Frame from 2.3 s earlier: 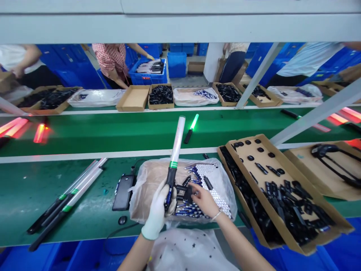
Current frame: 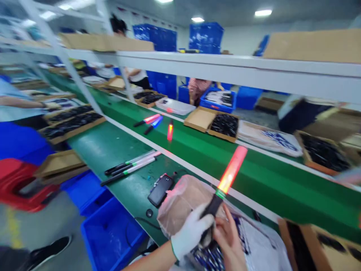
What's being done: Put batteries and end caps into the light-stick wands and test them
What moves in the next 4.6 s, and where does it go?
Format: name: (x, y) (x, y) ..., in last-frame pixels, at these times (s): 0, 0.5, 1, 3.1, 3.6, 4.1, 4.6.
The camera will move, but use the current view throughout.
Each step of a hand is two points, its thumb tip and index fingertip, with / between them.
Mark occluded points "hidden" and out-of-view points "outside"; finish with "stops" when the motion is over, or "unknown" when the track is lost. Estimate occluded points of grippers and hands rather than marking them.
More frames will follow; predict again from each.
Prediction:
light-stick wand with black handle: (222, 191) (226, 167) (240, 168) hidden hidden hidden hidden
light-stick wand with black handle: (128, 172) (128, 172) (128, 175) (190, 174) (188, 178) (188, 173) (187, 175)
small blue battery: hidden hidden hidden hidden (226, 207) (184, 198) (199, 198)
left hand: (212, 214)/(214, 208) (159, 181)/(159, 184) (114, 184)/(114, 183) (176, 191)/(182, 183) (173, 194)/(179, 183) (172, 183)/(180, 179) (174, 188)/(178, 178)
right hand: (216, 222)/(224, 203) (219, 167)/(224, 171) (228, 175)/(233, 174) (167, 194)/(166, 197) (226, 213)/(222, 206) (190, 191)/(192, 189) (204, 198)/(203, 194)

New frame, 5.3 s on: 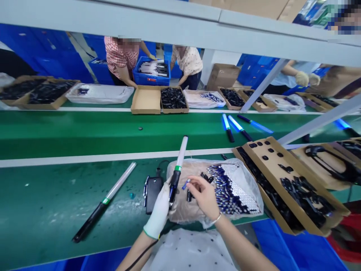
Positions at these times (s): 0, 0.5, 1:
small blue battery: (186, 184) (171, 200) hidden
right hand: (189, 182)/(188, 177) (176, 200)/(172, 196) (193, 206)/(192, 196)

